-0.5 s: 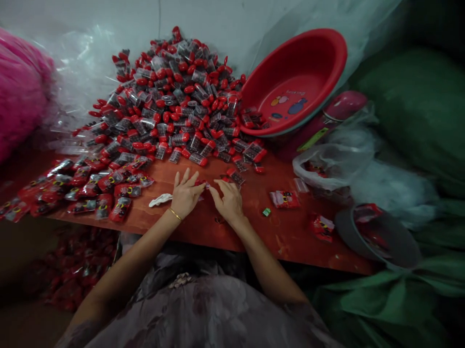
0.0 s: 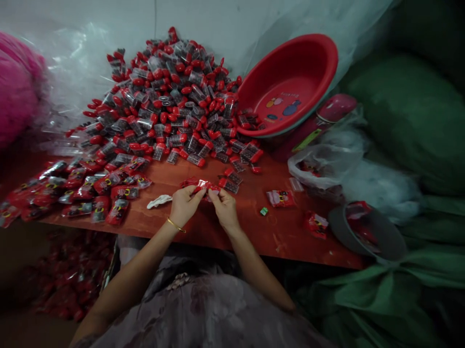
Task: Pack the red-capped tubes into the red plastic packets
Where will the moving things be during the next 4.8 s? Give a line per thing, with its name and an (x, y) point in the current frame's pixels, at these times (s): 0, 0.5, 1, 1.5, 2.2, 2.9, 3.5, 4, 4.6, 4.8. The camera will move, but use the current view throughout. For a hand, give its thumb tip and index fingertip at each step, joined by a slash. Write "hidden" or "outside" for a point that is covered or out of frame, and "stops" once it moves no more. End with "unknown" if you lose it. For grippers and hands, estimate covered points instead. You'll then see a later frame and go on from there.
red printed plastic packet: (206, 188) (206, 191) (203, 190) (201, 192) (207, 203) (200, 198) (198, 200) (159, 186) hidden hidden
red-capped clear tube: (230, 185) (230, 185) (230, 185) (230, 188) (222, 214) (213, 207) (206, 209) (159, 188) hidden hidden
red-capped clear tube: (234, 176) (234, 176) (234, 176) (234, 176) (234, 176) (234, 176) (234, 176) (234, 176) (226, 192) (224, 193)
left hand: (204, 190)/(203, 196) (206, 194)/(205, 193) (207, 189)/(203, 191) (202, 187)/(197, 192) (209, 196)/(205, 198) (207, 199)/(206, 208) (209, 200)/(210, 202) (169, 185)/(173, 189) (178, 200)/(178, 199) (190, 196)/(190, 186)
right hand: (210, 190)/(208, 196) (212, 193)/(207, 201) (209, 192)/(204, 195) (229, 192)/(234, 189) (222, 216)/(222, 216) (211, 209)/(211, 208) (207, 215)/(207, 211) (203, 193)/(208, 189) (223, 194)/(227, 185) (220, 193)/(223, 186)

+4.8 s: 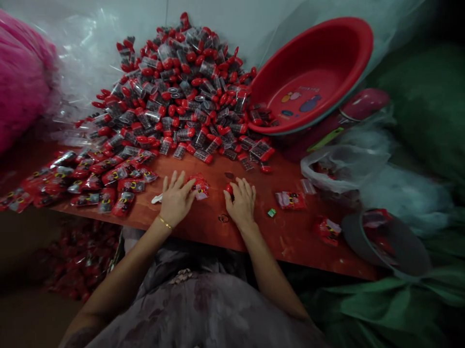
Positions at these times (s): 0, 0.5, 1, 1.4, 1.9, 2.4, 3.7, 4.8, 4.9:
red printed plastic packet: (201, 188) (202, 185) (203, 182) (207, 187) (207, 194) (211, 195) (208, 195) (213, 197) (213, 195)
red-capped clear tube: (230, 191) (231, 191) (230, 195) (241, 192) (241, 192) (239, 206) (224, 205) stops
left hand: (195, 192)/(196, 182) (204, 187)/(203, 183) (202, 180)/(203, 176) (212, 190)/(210, 187) (209, 191)/(203, 193) (212, 190)/(205, 195) (220, 199)/(218, 204) (225, 205)/(221, 214) (220, 200)/(217, 215)
right hand: (226, 191)/(229, 184) (228, 191)/(228, 186) (221, 191)/(221, 185) (215, 190)/(212, 200) (225, 193)/(220, 194) (237, 207)/(239, 206) (221, 206)/(221, 204) (221, 209)/(216, 215) (221, 210)/(217, 214)

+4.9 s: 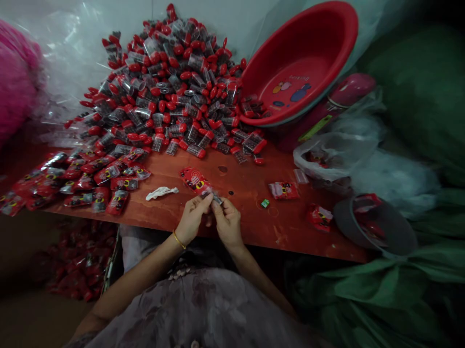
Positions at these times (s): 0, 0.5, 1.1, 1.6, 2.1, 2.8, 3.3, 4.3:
red printed plastic packet: hidden hidden (192, 178) (192, 178) (192, 178) (192, 178) (193, 176) (201, 163)
left hand: (211, 192)/(209, 207) (214, 195)/(217, 198) (103, 160)/(126, 157) (177, 194)/(177, 194) (172, 197)/(163, 192) (187, 186)/(187, 177) (192, 178)/(194, 175) (196, 170)/(192, 156)
right hand: (213, 202)/(210, 207) (206, 203)/(208, 208) (233, 139)/(247, 130) (222, 165)/(229, 156) (215, 175)/(221, 167) (214, 192)/(214, 188) (216, 192)/(214, 191) (203, 169)/(203, 180)

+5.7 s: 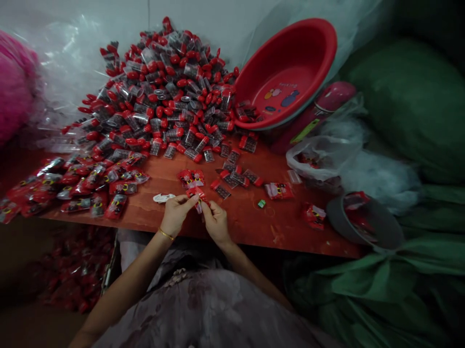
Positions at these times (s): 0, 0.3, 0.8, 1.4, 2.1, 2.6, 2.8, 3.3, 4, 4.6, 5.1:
red-capped clear tube: (220, 189) (221, 191) (214, 213) (210, 212) (209, 208) (207, 204) (209, 207) (212, 212) (212, 208) stops
left hand: (199, 196)/(197, 201) (192, 189)/(187, 197) (196, 191)/(191, 197) (206, 202)/(201, 198) (201, 194)/(198, 204) (199, 191)/(199, 199) (199, 190)/(195, 195) (195, 187)/(190, 196) (198, 192)/(196, 199) (206, 198)/(201, 201) (209, 202)/(201, 203)
right hand: (205, 203)/(201, 213) (218, 195)/(222, 184) (223, 211)/(215, 211) (214, 208)/(207, 209) (216, 204)/(209, 206) (213, 204)/(208, 204) (216, 205)/(209, 203) (221, 220)/(212, 212) (221, 216)/(210, 206) (213, 215)/(205, 204) (209, 212)/(212, 196)

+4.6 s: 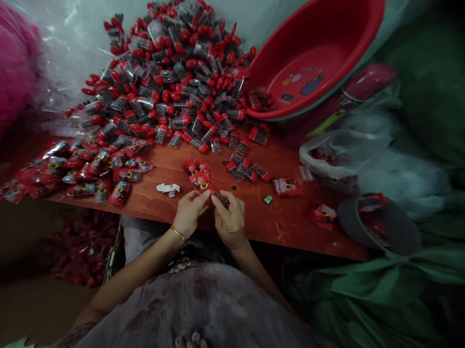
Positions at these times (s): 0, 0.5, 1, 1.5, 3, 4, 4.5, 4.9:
red printed plastic packet: (203, 185) (205, 188) (203, 184) (198, 185) (179, 177) hidden hidden hidden
red-capped clear tube: (219, 199) (216, 199) (215, 196) (213, 195) (183, 181) hidden hidden hidden
red printed plastic packet: hidden hidden hidden hidden (194, 169) (194, 169) (203, 167) (212, 170)
red-capped clear tube: (235, 171) (235, 171) (235, 171) (235, 171) (235, 171) (233, 184) stops
left hand: (211, 190)/(205, 192) (214, 194)/(205, 195) (214, 191)/(212, 197) (212, 187)/(210, 192) (189, 175)/(195, 186) (188, 180)/(188, 170) (203, 168)/(205, 166) (209, 178)/(206, 164)
right hand: (217, 207)/(209, 196) (213, 204)/(217, 188) (210, 200)/(215, 186) (219, 201)/(215, 199) (208, 184)/(215, 175) (229, 187)/(232, 177) (231, 186)/(235, 177) (213, 175)/(207, 181)

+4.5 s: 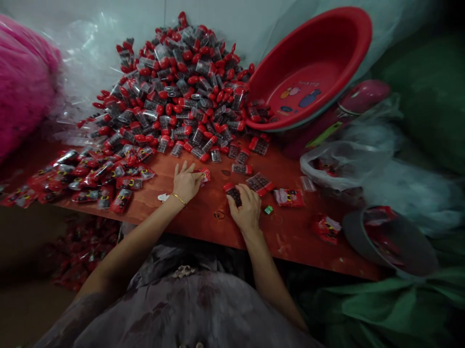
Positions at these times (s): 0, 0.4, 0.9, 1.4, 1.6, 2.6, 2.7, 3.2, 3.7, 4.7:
red printed plastic packet: (203, 176) (210, 180) (203, 197) (202, 194) (202, 194) (203, 201) (201, 200) (202, 204) (204, 206) (195, 194)
red-capped clear tube: (232, 193) (233, 193) (233, 193) (232, 194) (233, 199) (219, 221) (218, 221) (220, 226) (219, 220) (207, 206)
left hand: (203, 177)/(205, 175) (208, 187)/(205, 173) (207, 198)/(204, 200) (203, 188)/(200, 193) (203, 187)/(202, 195) (209, 198)/(208, 201) (207, 198)/(206, 200) (209, 201)/(208, 202) (210, 202)/(208, 203) (209, 197)/(211, 202)
right hand: (230, 196)/(234, 187) (212, 185)/(206, 190) (209, 200)/(206, 208) (230, 199)/(236, 187) (238, 203)/(232, 198) (230, 218)/(222, 220) (230, 219)/(222, 220) (231, 220)/(222, 223) (229, 219)/(221, 219) (217, 213)/(213, 206)

